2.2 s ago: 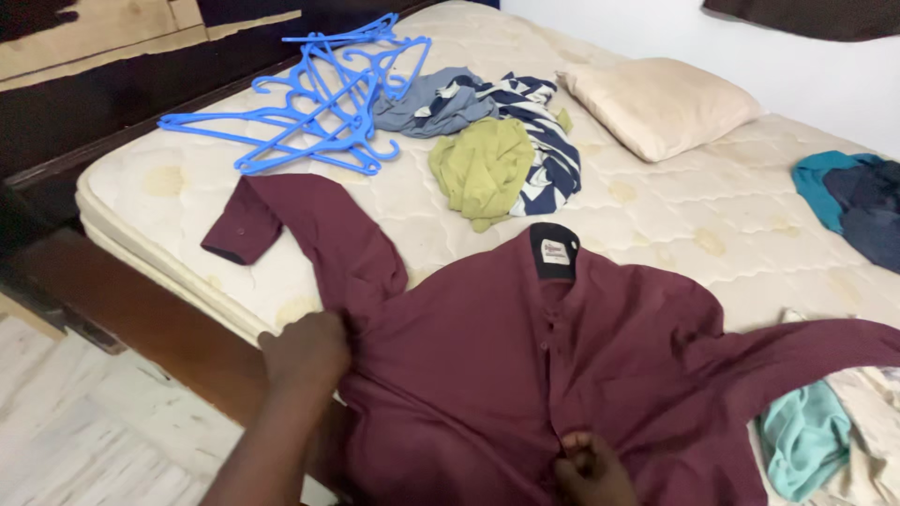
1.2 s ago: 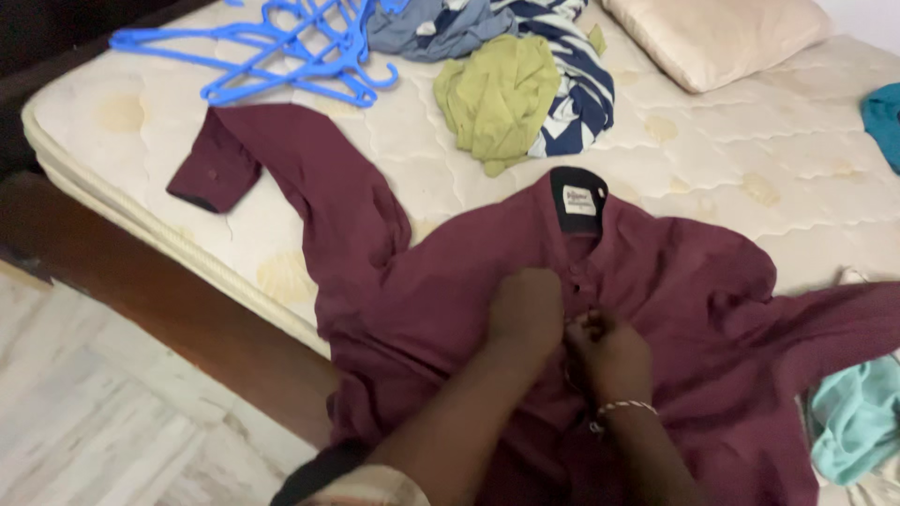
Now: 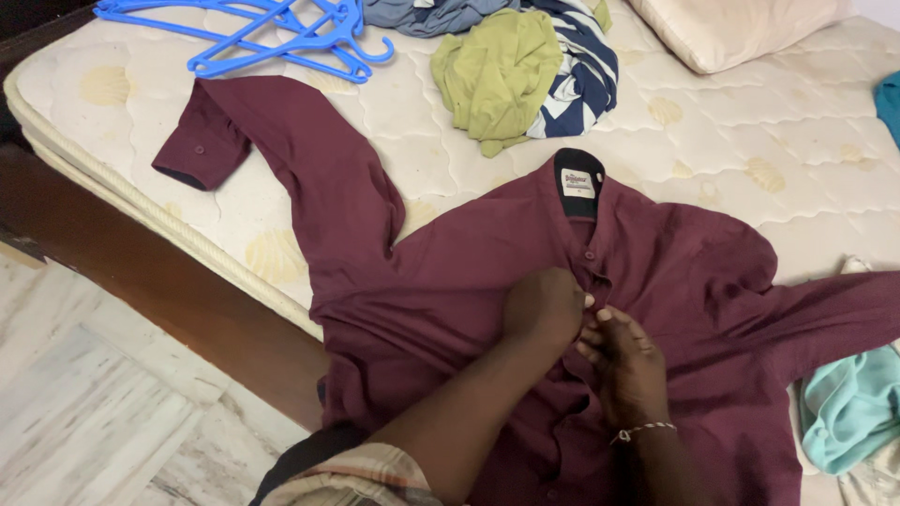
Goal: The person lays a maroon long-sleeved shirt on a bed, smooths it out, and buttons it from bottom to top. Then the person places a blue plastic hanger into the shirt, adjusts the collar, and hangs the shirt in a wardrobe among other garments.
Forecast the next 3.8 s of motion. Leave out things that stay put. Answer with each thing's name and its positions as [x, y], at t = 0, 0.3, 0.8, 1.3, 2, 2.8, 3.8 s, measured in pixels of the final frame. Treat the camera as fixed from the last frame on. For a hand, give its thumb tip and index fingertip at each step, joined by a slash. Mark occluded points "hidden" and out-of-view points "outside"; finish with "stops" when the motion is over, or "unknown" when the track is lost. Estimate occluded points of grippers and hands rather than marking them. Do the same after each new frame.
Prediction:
maroon long-sleeved shirt: [562, 344] [562, 346] [563, 345] [562, 350] [560, 356] [565, 338] [576, 325]
left hand: [589, 294]/[574, 306] [592, 294]/[579, 304] [597, 295]/[585, 307] [599, 293]/[585, 306] [607, 308]/[585, 313] [586, 307]/[583, 306] [604, 313]/[607, 308]

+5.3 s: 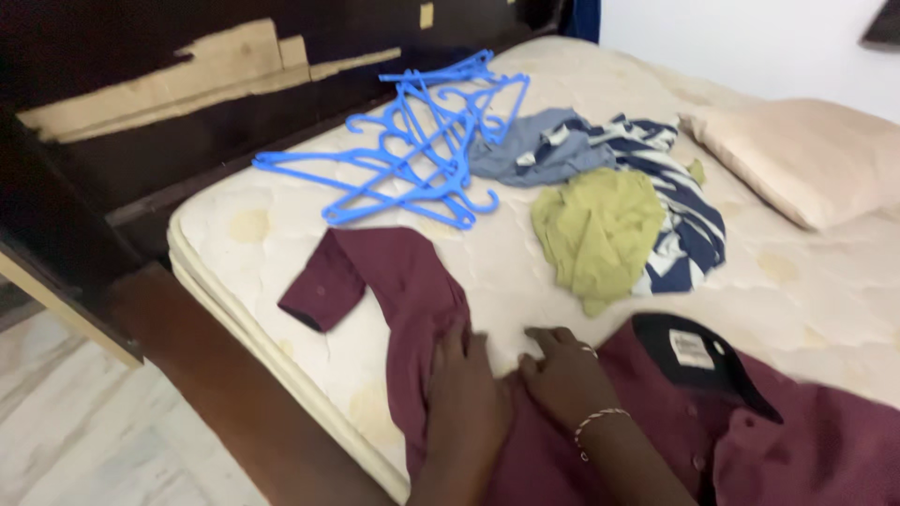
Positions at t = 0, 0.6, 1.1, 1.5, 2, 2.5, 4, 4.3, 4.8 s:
blue plastic hanger: [368, 174] [368, 174] [368, 174] [362, 189] [369, 197] [398, 122] [684, 385] [682, 384] [658, 380]
left hand: [495, 379]/[484, 338] [443, 278]/[436, 239] [458, 289]/[442, 229] [464, 291]/[448, 231] [458, 279]/[438, 253] [419, 105]/[425, 106] [664, 430]/[623, 421] [737, 456]/[696, 438] [651, 414]/[654, 419]
right hand: [520, 357]/[527, 328] [519, 335]/[527, 321] [515, 337]/[519, 326] [514, 338]/[520, 327] [519, 330]/[526, 317] [549, 400]/[553, 356] outside outside outside

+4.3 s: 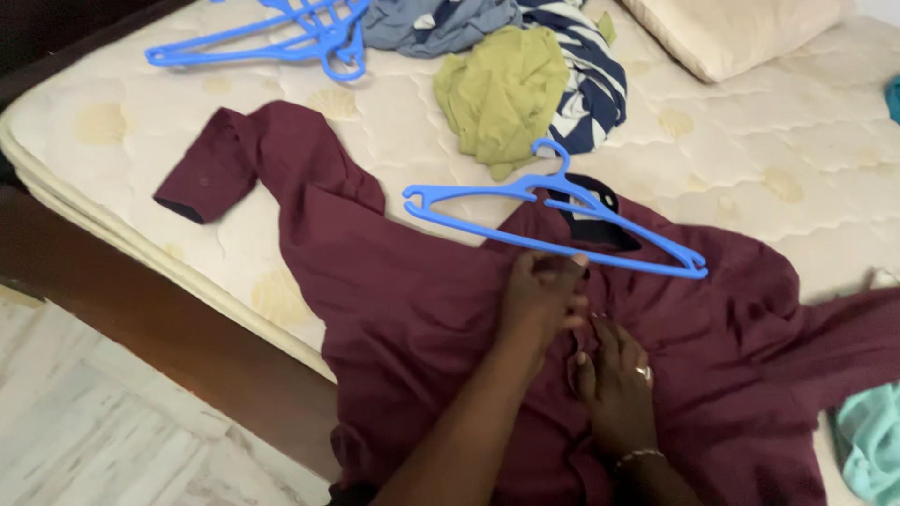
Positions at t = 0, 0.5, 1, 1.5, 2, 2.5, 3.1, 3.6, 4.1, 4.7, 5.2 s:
maroon long-sleeved shirt: [570, 365] [570, 365] [570, 365] [547, 363] [570, 353] [558, 366] [561, 372] [571, 383] [587, 369] [588, 352] [590, 361]
blue plastic hanger: [553, 214] [541, 220] [478, 185] [461, 188] [461, 166] [541, 214] [559, 228] [638, 229] [615, 244] [654, 253] [639, 266]
left hand: [584, 260]/[560, 257] [520, 240]/[526, 246] [467, 227]/[471, 227] [463, 223]/[463, 226] [463, 213]/[463, 215] [551, 256]/[551, 257] [569, 275]/[566, 276] [573, 284]/[561, 268] [584, 293]/[562, 276] [526, 233]/[525, 249] [517, 217]/[512, 228]
right hand: [583, 357]/[598, 318] [585, 360]/[600, 319] [602, 313]/[615, 304] [604, 269]/[613, 282] [665, 293]/[662, 286] [684, 296]/[677, 295] [576, 289]/[559, 256] [638, 273]/[636, 257] [618, 287]/[610, 279] [655, 301]/[654, 294] [658, 299]/[657, 301]

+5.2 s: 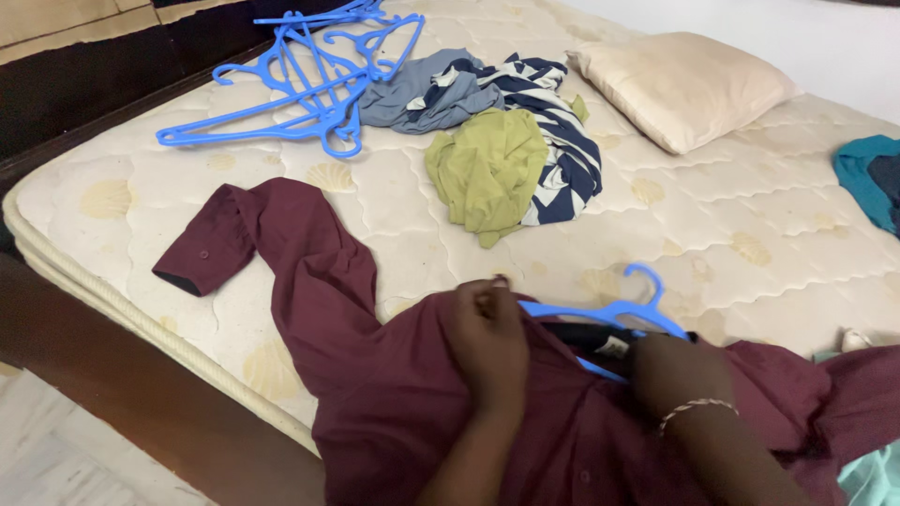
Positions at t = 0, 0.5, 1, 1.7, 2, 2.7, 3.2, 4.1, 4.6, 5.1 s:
maroon long-sleeved shirt: [577, 429] [567, 426] [571, 434] [570, 438] [583, 440] [582, 446] [577, 442] [582, 420] [590, 378] [591, 380]
blue plastic hanger: [619, 330] [610, 339] [626, 356] [653, 353] [687, 341] [635, 346] [646, 333] [637, 329] [609, 260] [611, 264]
left hand: [503, 283]/[499, 293] [475, 284]/[475, 302] [493, 299]/[481, 296] [525, 305]/[527, 287] [549, 335]/[562, 316] [527, 306]/[525, 278] [559, 309]/[559, 284] [615, 375]/[617, 362] [564, 320]/[561, 309] [588, 360]/[585, 342]
right hand: [641, 358]/[640, 360] [637, 365]/[634, 363] [652, 402]/[648, 400] [669, 401]/[661, 396] [696, 367]/[695, 370] [574, 406]/[569, 376] [588, 395]/[574, 384] [642, 295]/[649, 302] [641, 253]/[682, 225] [595, 343]/[619, 353]

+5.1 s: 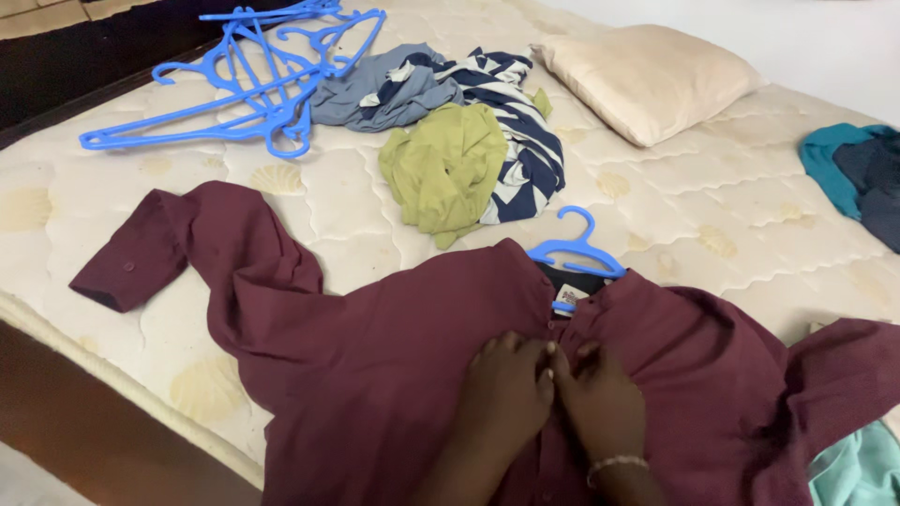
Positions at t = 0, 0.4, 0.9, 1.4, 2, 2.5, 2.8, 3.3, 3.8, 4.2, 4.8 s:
maroon long-sleeved shirt: [548, 394] [552, 408] [543, 410] [545, 422] [542, 426] [543, 429] [545, 427] [540, 428] [540, 431] [541, 431] [543, 406]
left hand: [543, 374]/[540, 354] [539, 352]/[538, 337] [547, 352]/[533, 347] [542, 346]/[537, 346] [554, 350]/[540, 352] [553, 353]/[542, 356] [549, 353]/[540, 355] [562, 367]/[544, 362] [551, 350]/[541, 361] stops
right hand: [553, 354]/[580, 363] [579, 349]/[622, 346] [550, 368]/[588, 363] [559, 362]/[586, 376] [562, 348]/[573, 351] [563, 363]/[564, 355] [571, 364]/[561, 360] [557, 369]/[556, 361] [554, 369]/[555, 364] [558, 364]/[557, 362] [562, 372]/[553, 374]

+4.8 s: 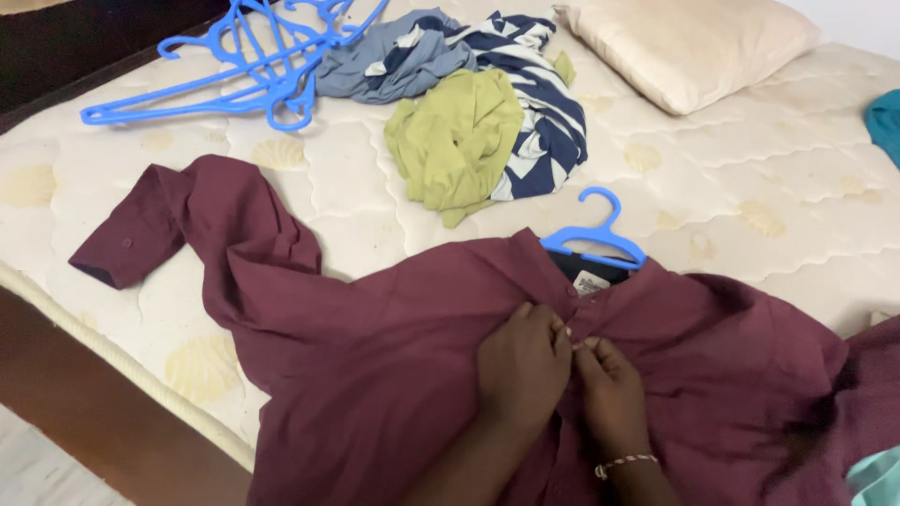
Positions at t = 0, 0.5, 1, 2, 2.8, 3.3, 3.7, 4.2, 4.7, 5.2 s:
maroon long-sleeved shirt: [555, 387] [555, 395] [546, 401] [549, 403] [552, 404] [552, 411] [557, 414] [551, 414] [553, 415] [554, 403]
right hand: [578, 352]/[569, 355] [587, 347]/[588, 363] [569, 308]/[593, 316] [586, 330]/[593, 326] [583, 329]/[582, 340] [572, 334]/[575, 333] [565, 339]/[569, 338] [561, 338]/[565, 339] [573, 338]/[568, 335] [577, 338]/[606, 304]

